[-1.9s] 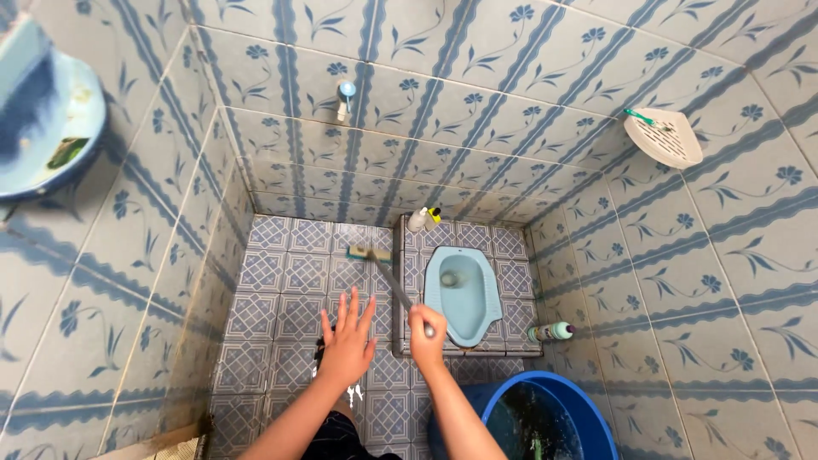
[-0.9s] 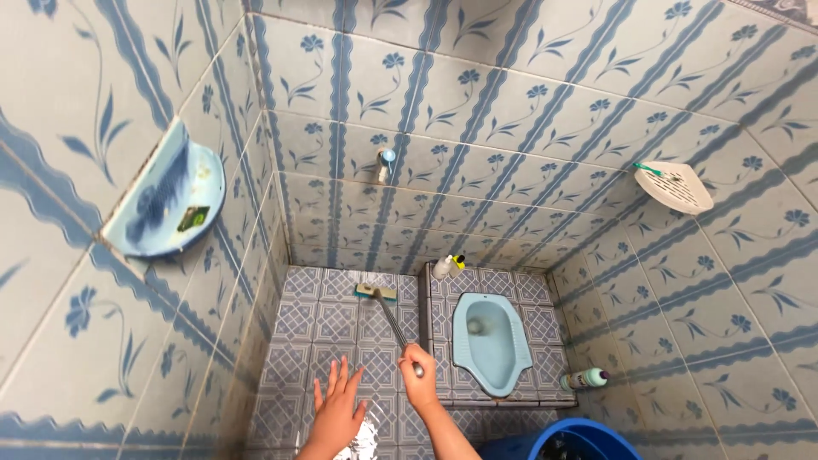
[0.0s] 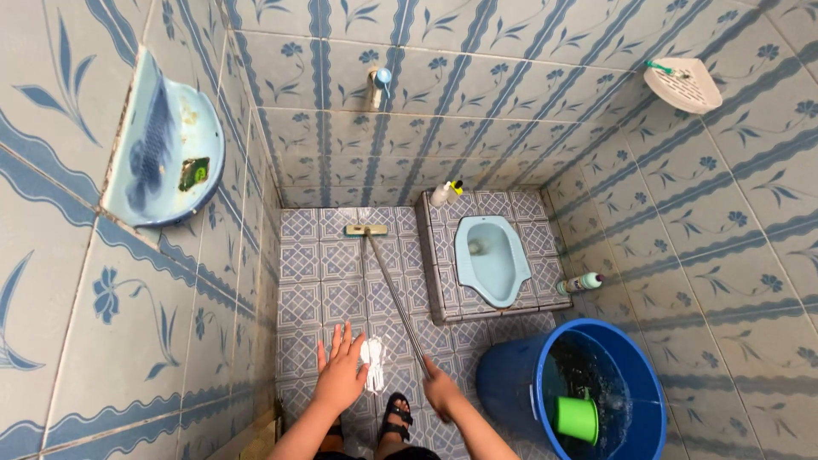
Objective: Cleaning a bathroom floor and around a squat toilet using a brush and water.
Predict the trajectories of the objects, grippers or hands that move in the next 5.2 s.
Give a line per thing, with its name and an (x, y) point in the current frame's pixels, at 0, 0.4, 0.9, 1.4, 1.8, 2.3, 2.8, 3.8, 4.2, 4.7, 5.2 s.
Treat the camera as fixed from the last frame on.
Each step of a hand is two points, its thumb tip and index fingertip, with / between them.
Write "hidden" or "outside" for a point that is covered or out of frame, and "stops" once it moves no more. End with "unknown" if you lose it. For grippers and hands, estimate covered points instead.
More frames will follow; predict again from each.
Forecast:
long-handled floor scrub brush: (396, 302) (369, 290) (358, 289) (363, 325) (359, 330) (354, 327) (340, 296) (399, 332) (441, 362) (429, 270) (485, 370)
left hand: (365, 368)/(362, 335) (350, 379)/(346, 341) (336, 386)/(325, 350) (330, 398)/(322, 361) (334, 419)/(330, 375) (338, 410)/(330, 369) (341, 407)/(332, 369) (325, 410)/(324, 384) (349, 395)/(349, 395) (389, 396)/(396, 384) (440, 368)/(449, 343)
right hand: (427, 381)/(427, 356) (397, 366)/(398, 343) (393, 377)/(391, 354) (421, 420)/(414, 391) (398, 410)/(405, 384) (393, 409)/(394, 389) (381, 375)/(374, 351) (449, 425)/(441, 401) outside/(476, 447) (448, 344)/(443, 321) outside

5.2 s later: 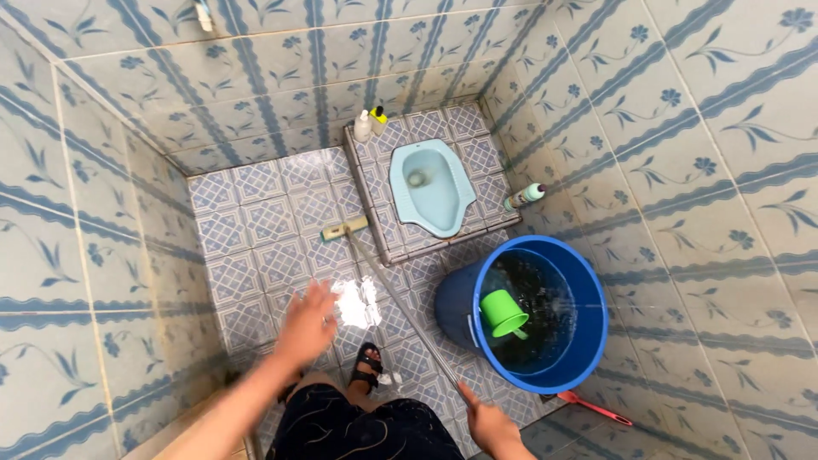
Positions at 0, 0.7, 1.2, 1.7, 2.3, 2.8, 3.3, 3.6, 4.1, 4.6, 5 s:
long-handled floor scrub brush: (401, 307) (355, 217) (385, 279) (381, 285) (348, 206) (373, 256) (394, 309) (315, 251) (311, 281) (322, 280) (279, 248)
left hand: (331, 323)/(338, 294) (342, 305)/(353, 281) (344, 307)/(354, 285) (341, 303)/(352, 282) (314, 299)/(318, 276) (332, 321)/(329, 298) (331, 360)/(318, 338) (313, 397)/(295, 378) (310, 398)/(293, 379) (310, 381)/(295, 362) (269, 365)/(254, 350)
right hand: (471, 412)/(462, 382) (391, 298)/(387, 274) (437, 391)/(431, 363) (423, 394)/(425, 368) (387, 281)/(384, 252) (439, 339)/(429, 319) (482, 373)/(466, 351) (383, 298)/(379, 276) (367, 328)/(371, 319) (387, 329)/(377, 306) (331, 290)/(323, 267)

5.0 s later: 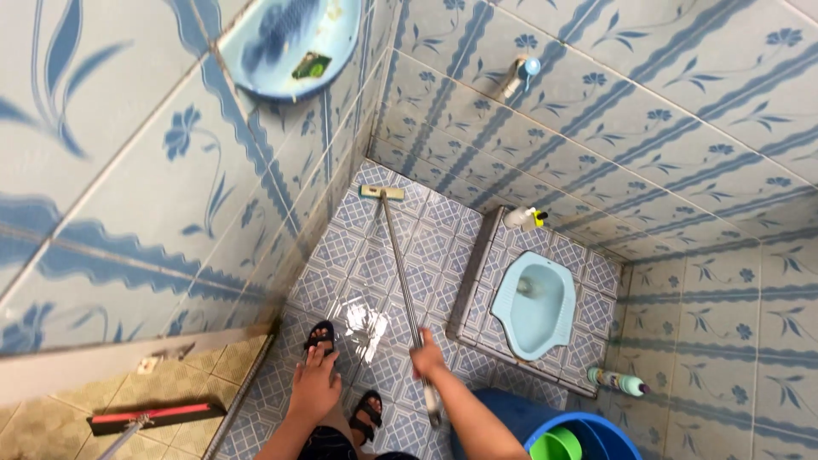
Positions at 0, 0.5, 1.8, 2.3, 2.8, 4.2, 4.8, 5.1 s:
long-handled floor scrub brush: (404, 284) (406, 278) hidden (487, 363) (495, 393) (635, 295) (564, 378) (588, 388)
left hand: (336, 376)/(334, 351) (340, 332)/(341, 308) (373, 323)/(379, 302) (436, 327)/(447, 308) (516, 375)/(530, 364) (539, 253)/(552, 254) (550, 287)/(561, 291) (552, 306)/(563, 311)
right hand: (415, 351)/(422, 325) (437, 364)/(434, 343) unknown

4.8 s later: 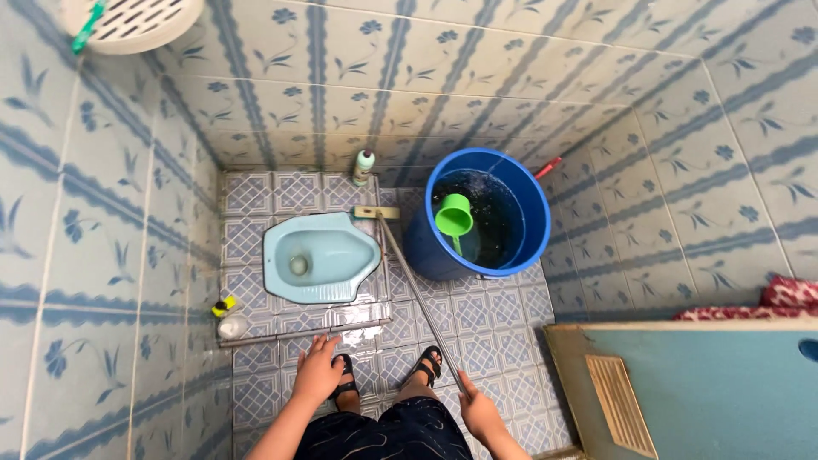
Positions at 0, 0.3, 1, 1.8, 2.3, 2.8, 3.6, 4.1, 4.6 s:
long-handled floor scrub brush: (418, 298) (416, 270) (485, 351) (591, 283) (616, 355) (639, 268) (637, 204) (615, 197) (603, 164)
left hand: (341, 360)/(337, 338) (360, 348)/(357, 326) (398, 326)/(399, 307) (531, 308)/(533, 289) (604, 314)/(608, 298) (615, 264)/(618, 251) (610, 224)/(610, 211) (619, 207)/(616, 193) (592, 190)/(586, 177)
right hand: (460, 392)/(459, 365) (451, 364)/(452, 339) (514, 437)/(515, 419) (589, 348)/(592, 336) (615, 436)/(619, 422) (645, 335)/(645, 322) (647, 268)/(644, 257) (650, 265)/(641, 252) (633, 217)/(626, 207)

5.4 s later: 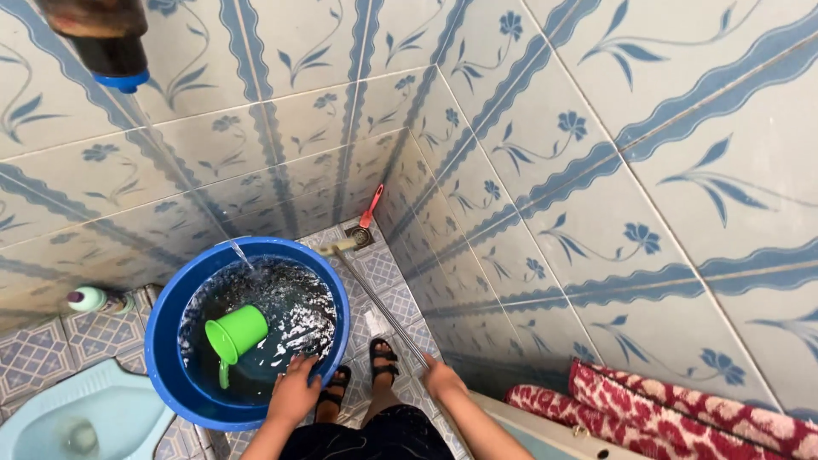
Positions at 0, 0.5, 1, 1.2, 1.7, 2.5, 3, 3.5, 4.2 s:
long-handled floor scrub brush: (381, 307) (415, 318) (438, 349) (454, 381) (455, 437) (436, 380) (422, 327) (477, 430) (419, 328)
left hand: (319, 379)/(315, 357) (325, 370)/(329, 372) (356, 415)/(352, 405) (362, 438)/(358, 435) (355, 447)/(368, 447) (327, 439)/(325, 420) (313, 411)/(317, 405) (374, 380)/(371, 362) (326, 388)/(324, 373)
right hand: (425, 372)/(424, 353) (451, 398)/(451, 379) (482, 428)/(483, 406) outside/(497, 444) outside outside/(478, 444) (458, 396)/(458, 383) outside (447, 399)/(449, 385)

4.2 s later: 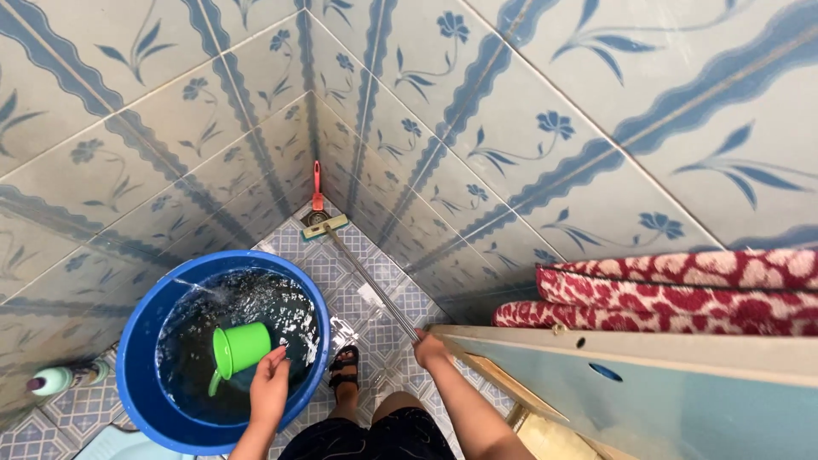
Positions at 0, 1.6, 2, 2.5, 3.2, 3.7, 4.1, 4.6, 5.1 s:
long-handled floor scrub brush: (373, 285) outside outside outside outside outside outside outside outside
left hand: (286, 360)/(283, 348) outside outside outside outside outside outside outside outside
right hand: (413, 342)/(415, 330) outside outside outside outside outside outside outside outside

